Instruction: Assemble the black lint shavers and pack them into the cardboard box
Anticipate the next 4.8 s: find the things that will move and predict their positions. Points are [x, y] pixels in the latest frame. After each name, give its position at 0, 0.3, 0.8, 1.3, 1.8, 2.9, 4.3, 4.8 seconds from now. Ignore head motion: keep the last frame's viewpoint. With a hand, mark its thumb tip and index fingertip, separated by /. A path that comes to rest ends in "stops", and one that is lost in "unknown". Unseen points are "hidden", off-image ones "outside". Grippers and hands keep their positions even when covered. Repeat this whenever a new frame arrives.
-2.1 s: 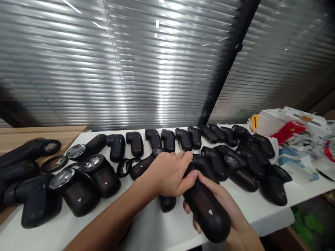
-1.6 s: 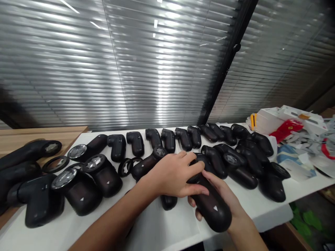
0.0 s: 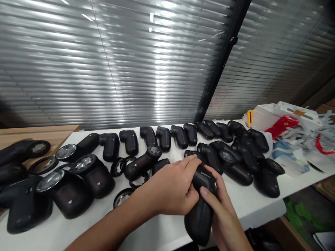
black lint shaver: [200, 204] [200, 202] [204, 205] [206, 209] [205, 215] [196, 211] [191, 210] [205, 198]
left hand: [192, 188]/[203, 166] [195, 188]/[207, 163] [200, 193]/[212, 167] [209, 185]/[207, 176] [205, 190]/[202, 183] [195, 173]/[194, 171] [201, 172]/[182, 187] [190, 183]/[206, 169]
right hand: [203, 183]/[206, 168] [203, 182]/[209, 168] [205, 184]/[210, 171] [204, 186]/[199, 171] [201, 181]/[194, 215] [195, 172]/[179, 181] [190, 202]/[187, 186] [202, 185]/[206, 170]

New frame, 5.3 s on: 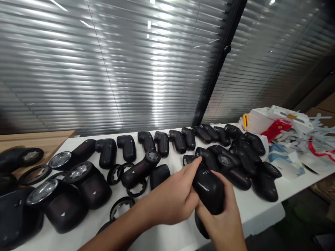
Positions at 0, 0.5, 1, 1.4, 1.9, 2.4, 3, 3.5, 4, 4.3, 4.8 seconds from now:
black lint shaver: [207, 195] [203, 193] [203, 192] [203, 194] [201, 189] [201, 188] [198, 185] [191, 196] [184, 200] [187, 197] [187, 203]
left hand: [192, 189]/[200, 158] [191, 188]/[200, 162] [191, 182]/[201, 158] [189, 180]/[201, 165] [189, 183]/[201, 166] [188, 184]/[201, 165] [184, 182]/[198, 164] [179, 182]/[190, 167] [172, 183]/[183, 161] [173, 182]/[181, 155] [175, 186]/[185, 159]
right hand: [197, 190]/[209, 174] [193, 195]/[203, 172] [197, 183]/[202, 169] [196, 191]/[202, 172] [197, 196]/[201, 172] [196, 194]/[199, 170] [192, 193]/[195, 167] [182, 192]/[188, 171] [180, 185]/[182, 175] [193, 170]/[176, 182] [188, 174]/[176, 184]

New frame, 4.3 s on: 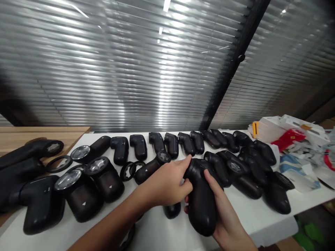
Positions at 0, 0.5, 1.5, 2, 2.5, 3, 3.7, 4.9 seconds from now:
black lint shaver: [201, 197] [201, 203] [197, 210] [193, 195] [197, 193] [199, 194] [200, 200] [193, 199]
left hand: [187, 181]/[195, 156] [190, 185]/[199, 161] [188, 191]/[196, 166] [184, 181]/[192, 162] [180, 186]/[196, 173] [184, 193]/[195, 170] [183, 197]/[202, 180] [182, 173]/[189, 182]
right hand: [207, 172]/[189, 182] [202, 175]/[190, 184] [192, 189]/[196, 175] [190, 178]/[191, 167] [187, 197]/[195, 174] [194, 202]/[192, 178] [201, 208]/[195, 186] [186, 208]/[193, 176]

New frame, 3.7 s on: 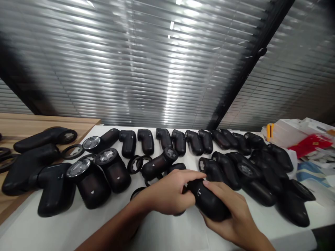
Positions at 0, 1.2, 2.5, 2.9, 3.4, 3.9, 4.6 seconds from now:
black lint shaver: [208, 199] [202, 198] [208, 199] [206, 194] [205, 194] [208, 192] [209, 191]
left hand: [191, 195]/[211, 179] [192, 170]/[198, 180] [195, 191]/[201, 162] [194, 188]/[201, 161] [193, 186]/[203, 162] [193, 192]/[204, 166] [193, 188]/[204, 171]
right hand: [207, 208]/[204, 185] [193, 206]/[201, 174] [199, 193]/[209, 174] [196, 191]/[207, 172] [195, 190]/[204, 170] [201, 195]/[206, 173] [203, 201]/[207, 174]

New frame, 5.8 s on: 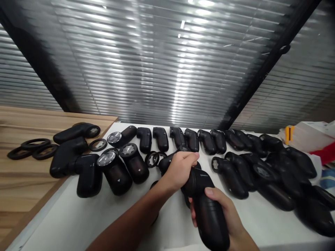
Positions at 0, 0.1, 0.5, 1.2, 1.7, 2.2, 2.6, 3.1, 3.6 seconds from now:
black lint shaver: [206, 209] [207, 209] [231, 241] outside outside [213, 202] [207, 203] [205, 202] [205, 206]
left hand: [199, 154]/[189, 166] [198, 152]/[190, 166] [199, 221]/[211, 187] outside outside/[212, 231] [192, 183]/[205, 165] [198, 178]/[200, 166] [191, 173]/[196, 166] [194, 175]/[200, 168]
right hand: [204, 189]/[193, 195] [205, 185]/[191, 200] [216, 200]/[209, 236] outside [210, 238]/outside [204, 170]/[190, 194] [198, 170]/[188, 195] [193, 169]/[184, 190] [195, 173]/[185, 196]

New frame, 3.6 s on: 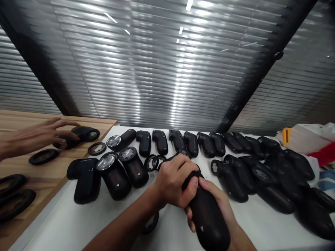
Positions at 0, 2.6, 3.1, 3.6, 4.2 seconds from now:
black lint shaver: [206, 211] [219, 216] [225, 235] outside [232, 240]
left hand: [194, 180]/[200, 172] [206, 201]/[204, 173] [226, 230]/[216, 202] outside/[236, 232] [225, 208]/[221, 193]
right hand: [195, 177]/[186, 201] [217, 188]/[204, 224] [219, 212]/[210, 238] [225, 221]/outside [213, 191]/[211, 231]

